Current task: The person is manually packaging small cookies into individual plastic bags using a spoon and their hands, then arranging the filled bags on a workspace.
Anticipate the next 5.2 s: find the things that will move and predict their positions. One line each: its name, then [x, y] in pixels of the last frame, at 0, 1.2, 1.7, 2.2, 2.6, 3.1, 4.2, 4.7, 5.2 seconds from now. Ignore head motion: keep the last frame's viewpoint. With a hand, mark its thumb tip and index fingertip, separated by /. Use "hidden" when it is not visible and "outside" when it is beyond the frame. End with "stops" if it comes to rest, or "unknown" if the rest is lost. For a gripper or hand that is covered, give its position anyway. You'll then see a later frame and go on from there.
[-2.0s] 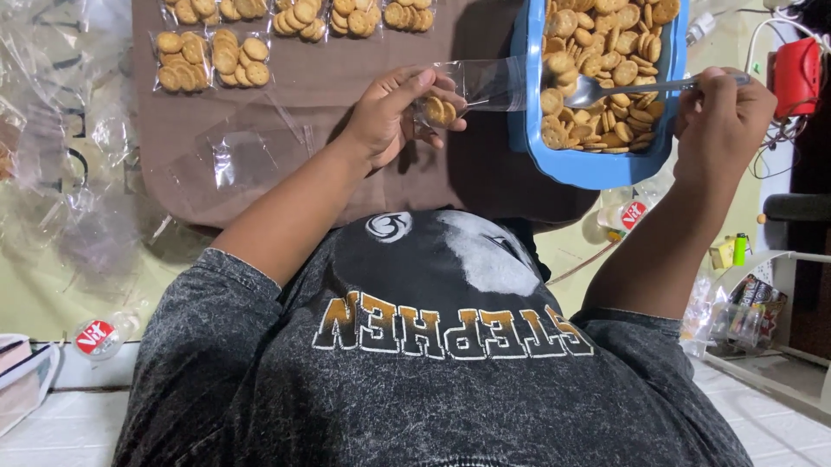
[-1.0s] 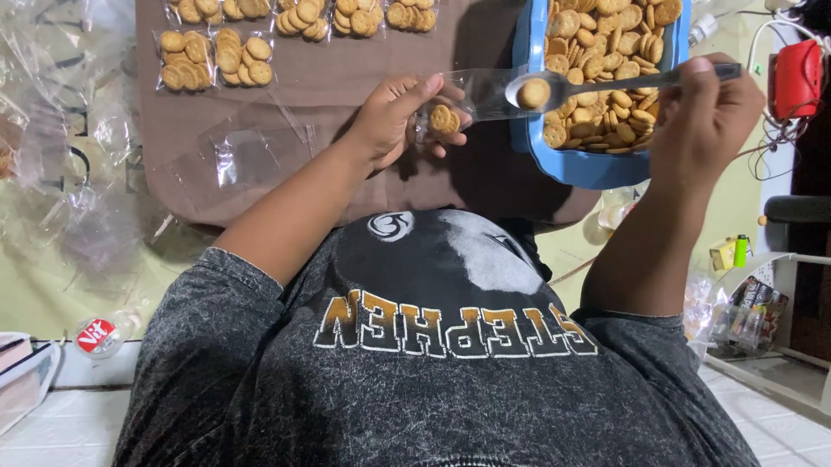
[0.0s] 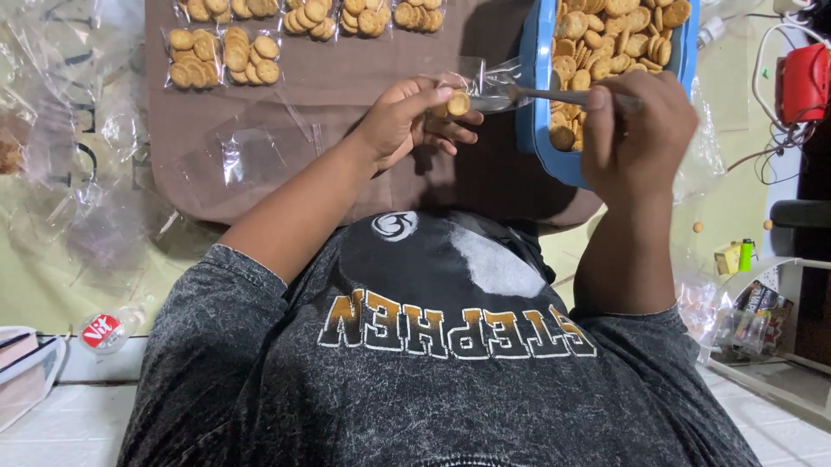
metal spoon: [545, 95] [687, 72] [692, 81] [619, 98] [578, 99] [567, 94] [595, 91] [733, 85] [655, 82]
small clear plastic cookie bag: [467, 93] [470, 85] [473, 97] [467, 102] [471, 110] [467, 107] [471, 102] [468, 85] [468, 92]
left hand: [448, 89]/[466, 87] [432, 63]/[453, 93] [437, 68]/[467, 98] [437, 71]/[469, 104] [446, 78]/[478, 101] [447, 82]/[471, 97] [459, 106]/[470, 93] [439, 85]/[455, 78] [454, 90]/[460, 96]
right hand: [608, 86]/[603, 103] [750, 71]/[728, 92] [763, 83]/[752, 120] [697, 86]/[666, 115] [644, 68]/[621, 112] [634, 57]/[629, 120] [665, 73]/[638, 97] [825, 96]/[802, 75] [720, 71]/[689, 105]

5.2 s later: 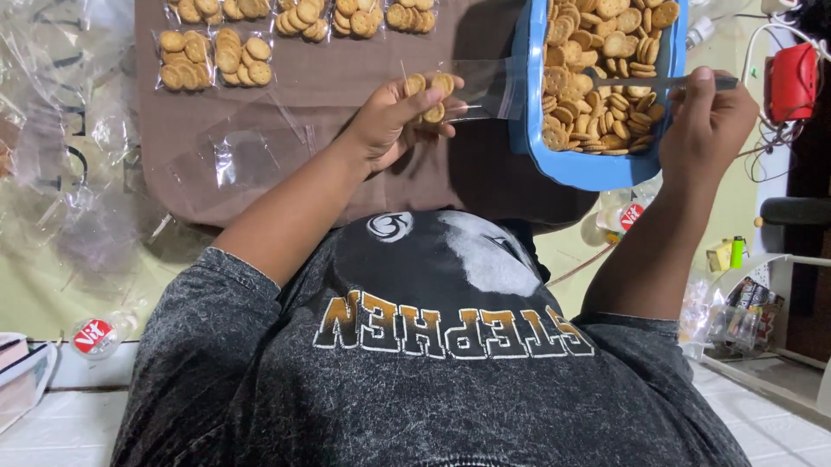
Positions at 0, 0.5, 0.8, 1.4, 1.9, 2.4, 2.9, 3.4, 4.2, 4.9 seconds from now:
metal spoon: [643, 82] [666, 83] [676, 89] [659, 100] [615, 106] [582, 99] [582, 103] [692, 80] [663, 84] [666, 80]
small clear plastic cookie bag: [457, 93] [457, 105] [459, 103] [459, 104] [457, 109] [462, 113] [461, 108] [464, 110] [465, 97] [465, 98]
left hand: [443, 92]/[449, 97] [441, 86]/[449, 106] [442, 91]/[456, 102] [443, 87]/[458, 107] [442, 86]/[461, 110] [438, 83]/[466, 108] [436, 80]/[469, 115] [442, 104]/[462, 100] [442, 109]/[463, 106] [440, 111]/[461, 109]
right hand: [706, 71]/[676, 104] [734, 76]/[707, 111] [751, 84]/[723, 117] [733, 90]/[712, 119] [693, 81]/[671, 121] [651, 77]/[623, 114] [650, 75]/[639, 99] [776, 74]/[757, 88] [729, 68]/[710, 90] [733, 68]/[721, 91]

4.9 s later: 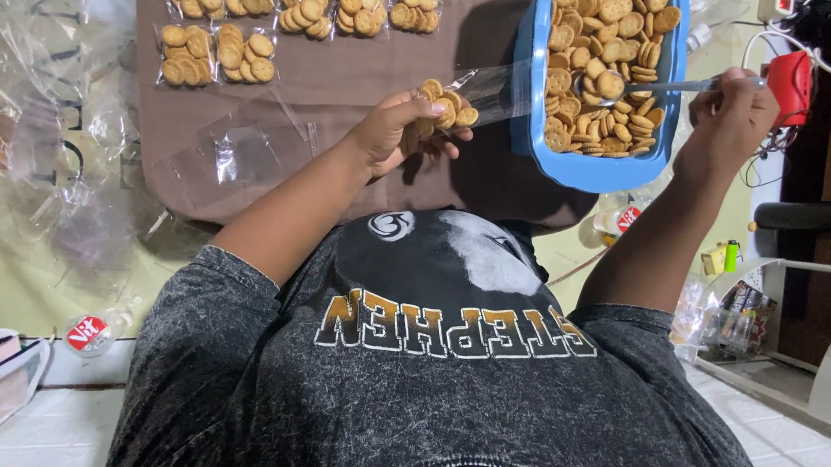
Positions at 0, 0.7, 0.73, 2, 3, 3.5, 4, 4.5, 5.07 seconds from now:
metal spoon: [665, 86] [633, 86] [630, 87] [538, 94] [563, 95] [553, 98] [659, 88] [599, 107] [599, 107]
small clear plastic cookie bag: [467, 100] [466, 107] [466, 107] [450, 105] [449, 103] [446, 101] [451, 95] [453, 110] [398, 167]
left hand: [442, 112]/[463, 111] [444, 97]/[468, 112] [443, 96]/[468, 112] [442, 101]/[469, 99] [445, 107]/[464, 88] [447, 111]/[463, 81] [449, 108]/[462, 79] [456, 127]/[466, 98] [402, 179]/[406, 140]
right hand: [731, 76]/[719, 97] [709, 66]/[695, 97] [704, 66]/[687, 99] [600, 84]/[603, 114] [619, 103]/[619, 130] [607, 106]/[605, 134] [723, 101]/[690, 113] [574, 180]/[597, 170] [426, 161]/[432, 176]

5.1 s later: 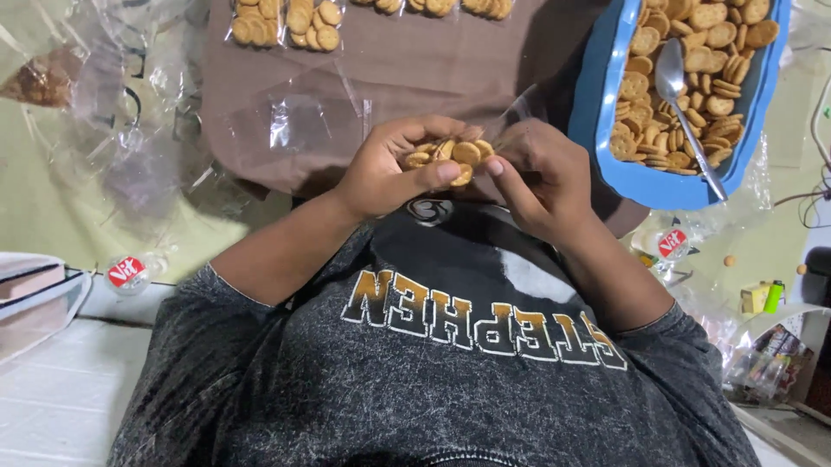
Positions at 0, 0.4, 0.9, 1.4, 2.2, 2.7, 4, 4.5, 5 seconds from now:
small clear plastic cookie bag: [457, 156] [449, 185] [450, 185] [454, 191] [448, 155] [461, 150] hidden [377, 45] [377, 45]
left hand: [461, 168]/[469, 129] [441, 167]/[450, 162] [438, 153]/[449, 157] [447, 168]/[458, 156] [446, 159]/[455, 125] [441, 166]/[445, 120] unknown
right hand: [488, 153]/[490, 169] [466, 176]/[478, 169] [484, 157]/[477, 151] [490, 162]/[479, 150] [447, 186]/[462, 176] [473, 182]/[492, 148] [457, 182]/[457, 153] [455, 179]/[457, 152] [452, 176]/[456, 154]

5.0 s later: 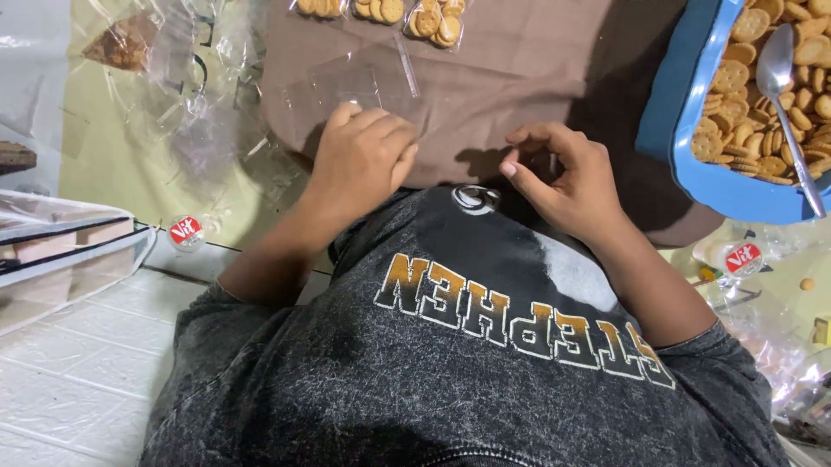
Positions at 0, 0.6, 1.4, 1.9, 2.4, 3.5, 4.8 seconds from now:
metal spoon: [787, 122] [787, 122] [787, 122] [787, 122] [787, 122] [779, 111] [825, 141]
small clear plastic cookie bag: [361, 93] [529, 124] [539, 154] [551, 148] [535, 135] [584, 120] [586, 113]
left hand: [417, 140]/[412, 145] [512, 141]/[505, 125] [512, 119]/[530, 130] [536, 162]/[548, 107] [530, 148]/[521, 116] [571, 105]/[560, 124] [569, 105]/[540, 130]
right hand: [504, 164]/[510, 140] [525, 154]/[531, 157] [566, 154]/[557, 107] [544, 137]/[562, 146] [553, 135]/[561, 142] [774, 142]/[807, 134] outside

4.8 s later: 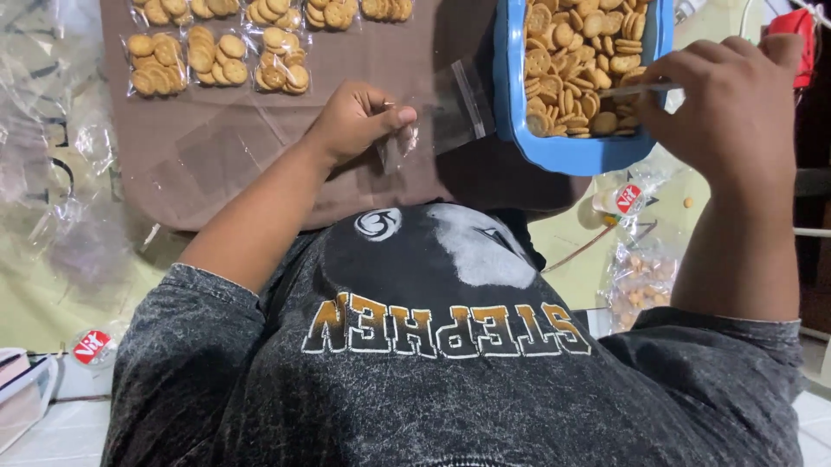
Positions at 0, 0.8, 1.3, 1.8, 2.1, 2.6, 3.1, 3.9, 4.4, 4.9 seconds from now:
metal spoon: [626, 91] [665, 81] [635, 67] [543, 69] [511, 77] [480, 81] [676, 34] [636, 62] [653, 52] [568, 73]
small clear plastic cookie bag: [435, 117] [435, 111] [434, 112] [435, 115] [434, 112] [433, 100] [429, 96] [429, 95] [430, 101] [433, 116]
left hand: [417, 114]/[404, 141] [410, 95]/[419, 116] [408, 94]/[424, 121] [409, 98]/[428, 122] [406, 94]/[428, 111] [402, 89]/[405, 113] [402, 84]/[416, 92] [396, 77]/[415, 99] [396, 80]/[415, 106] [407, 93]/[423, 121]
right hand: [644, 88]/[651, 72] [683, 83]/[700, 74] [660, 72]/[677, 56] [578, 62]/[590, 52] [545, 61]/[559, 62] [519, 43]/[531, 86] [717, 36]/[734, 41] [644, 70]/[662, 55] [668, 57]/[690, 48] [596, 71]/[616, 57]

